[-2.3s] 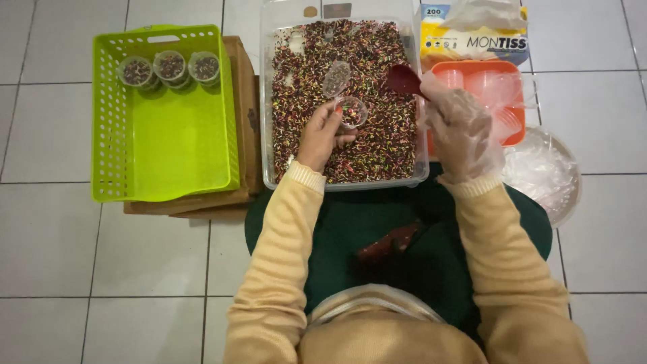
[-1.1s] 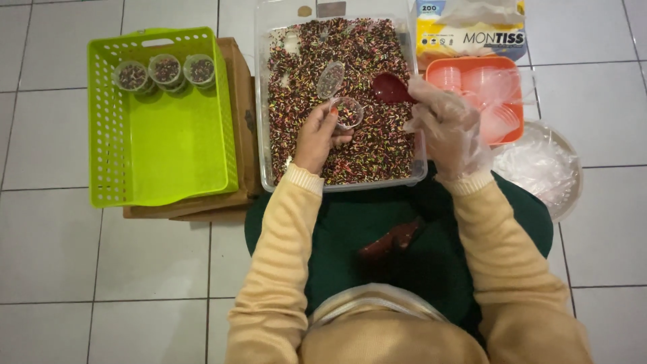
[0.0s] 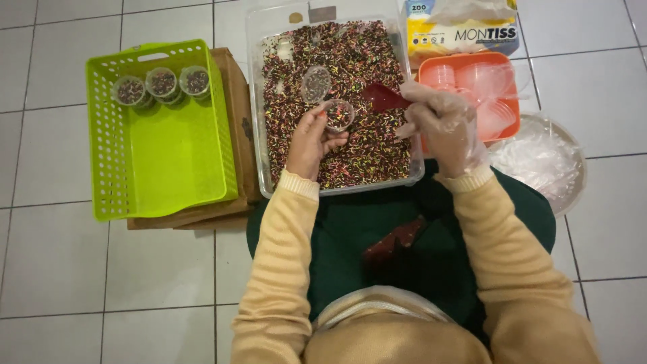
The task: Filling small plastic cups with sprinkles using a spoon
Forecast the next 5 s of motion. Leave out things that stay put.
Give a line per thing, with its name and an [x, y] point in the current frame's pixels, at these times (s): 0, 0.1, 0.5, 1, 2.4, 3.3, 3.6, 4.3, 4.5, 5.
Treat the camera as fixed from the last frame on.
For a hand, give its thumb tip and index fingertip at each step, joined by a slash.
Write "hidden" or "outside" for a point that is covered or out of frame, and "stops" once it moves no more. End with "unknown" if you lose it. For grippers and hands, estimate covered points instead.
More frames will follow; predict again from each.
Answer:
small clear plastic cup with hinged lid: [338, 115] [339, 116] [341, 118] [339, 118] [338, 120] [343, 126] [337, 118] [331, 125] stops
dark red plastic spoon: [386, 98] [384, 98] [377, 91] [381, 94] [381, 93] [351, 109] [386, 97] [387, 100] [379, 103] [399, 100]
left hand: [321, 115]/[328, 105] [324, 116]/[329, 109] [324, 116]/[330, 107] [323, 117]/[328, 108] [323, 119]/[328, 109] [327, 120]/[334, 110] [319, 118]/[329, 105] [314, 130]/[321, 112] stops
right hand: [402, 106]/[395, 91] [402, 110]/[395, 92] [403, 108]/[397, 95] [406, 105]/[401, 93] [402, 101]/[399, 91] [372, 125]/[364, 116] [409, 107]/[403, 96] [408, 109]/[404, 100] [404, 114]/[399, 100] [416, 111]/[416, 98]

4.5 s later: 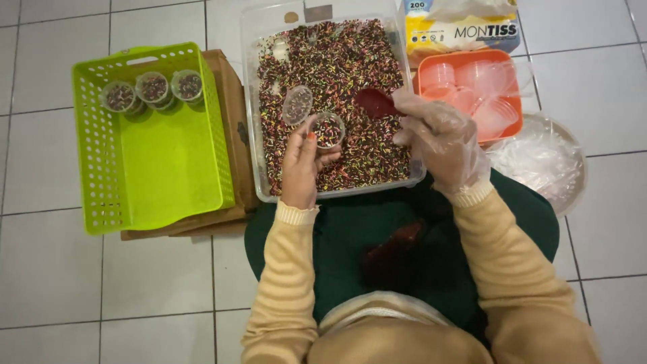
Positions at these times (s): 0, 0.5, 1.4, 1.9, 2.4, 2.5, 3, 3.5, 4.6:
small clear plastic cup with hinged lid: [327, 130] [329, 130] [329, 130] [336, 114] [331, 121] [327, 120] [329, 121] [322, 116] [331, 121]
dark red plastic spoon: [377, 103] [397, 99] [394, 104] [387, 100] [369, 86] [370, 91] [353, 97] [370, 92] [350, 94]
left hand: [312, 135]/[317, 118] [311, 132]/[316, 117] [310, 131]/[316, 117] [320, 117]/[322, 101] [318, 127]/[322, 112] [313, 125]/[318, 110] [331, 131]/[320, 109] [326, 130]/[311, 107] [332, 134]/[318, 107]
right hand: [403, 114]/[398, 99] [415, 110]/[415, 97] [416, 117]/[411, 102] [410, 114]/[404, 100] [397, 103]/[392, 97] [389, 108]/[388, 106] [384, 116]/[378, 96] [389, 101]/[384, 91] [386, 108]/[380, 96]

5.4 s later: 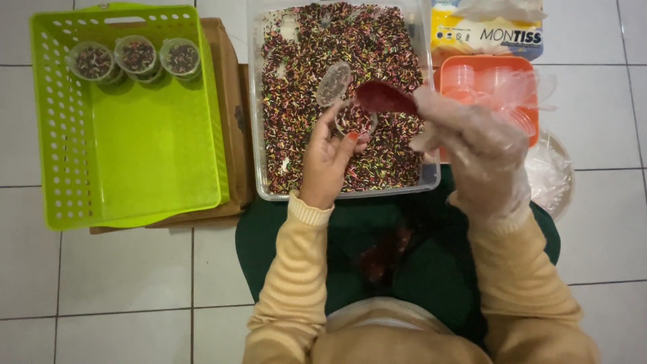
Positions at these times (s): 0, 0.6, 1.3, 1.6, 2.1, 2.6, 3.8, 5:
dark red plastic spoon: [387, 99] [410, 97] [424, 108] [437, 108] [426, 110] [420, 116] [414, 131] [435, 104]
right hand: [421, 125]/[423, 97] [444, 107]/[442, 91] [444, 116]/[439, 103] [464, 120]/[457, 108] [452, 126]/[441, 109] [449, 142]/[444, 128] [437, 148]/[426, 139] [462, 123]/[463, 110]

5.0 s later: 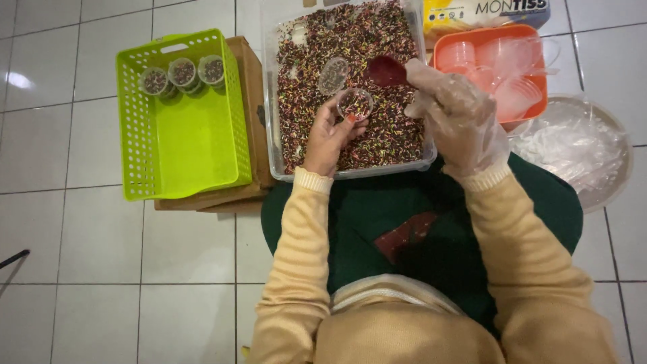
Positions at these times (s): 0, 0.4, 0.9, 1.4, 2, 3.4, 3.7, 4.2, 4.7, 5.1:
dark red plastic spoon: [389, 72] [392, 87] [389, 73] [388, 84] [389, 76] [389, 90] [380, 82] [359, 95] [367, 89] [384, 80]
right hand: [420, 86]/[412, 73] [422, 84]/[411, 81] [417, 85]/[408, 82] [418, 85]/[407, 83] [415, 91]/[406, 80] [416, 88]/[407, 84] [411, 90]/[404, 80] [387, 106]/[382, 95] [398, 101]/[394, 89] [411, 92]/[409, 83]

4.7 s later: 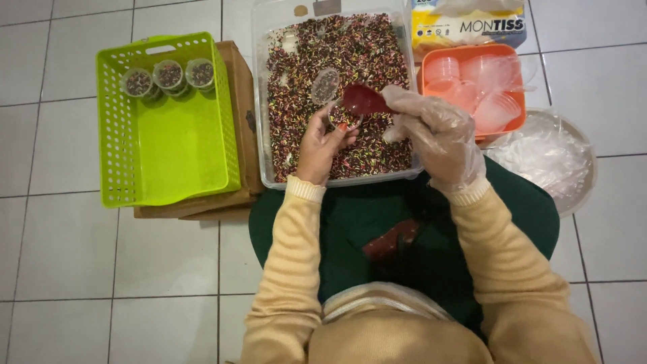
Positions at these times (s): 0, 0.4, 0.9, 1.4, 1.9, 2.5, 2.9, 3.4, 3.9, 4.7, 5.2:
dark red plastic spoon: [366, 100] [381, 92] [388, 100] [367, 99] [389, 106] [383, 94] [383, 104] [376, 87] [380, 102] [380, 102] [364, 95]
right hand: [396, 113]/[392, 101] [407, 104]/[405, 95] [416, 103]/[408, 92] [403, 105]/[397, 93] [397, 104]/[395, 97] [410, 103]/[403, 96] [408, 102]/[400, 94] [413, 102]/[406, 96] [402, 102]/[398, 90] [406, 103]/[398, 97] [394, 112]/[393, 102]

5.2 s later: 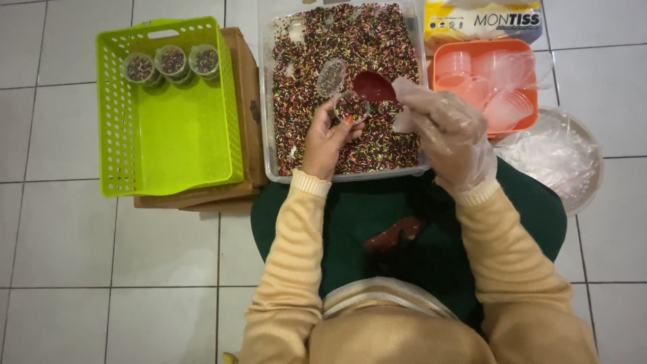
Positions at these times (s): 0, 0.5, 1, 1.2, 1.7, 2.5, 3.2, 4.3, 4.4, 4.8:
dark red plastic spoon: [376, 88] [391, 85] [395, 97] [377, 94] [388, 95] [367, 99] [387, 92] [384, 100] [385, 100] [372, 87]
right hand: [406, 106]/[406, 96] [422, 95]/[416, 87] [420, 98]/[411, 86] [418, 103]/[407, 92] [408, 105]/[405, 97] [393, 117]/[386, 108] [419, 97]/[418, 86] [413, 100]/[405, 93] [420, 98]/[411, 92] [408, 103]/[397, 98]

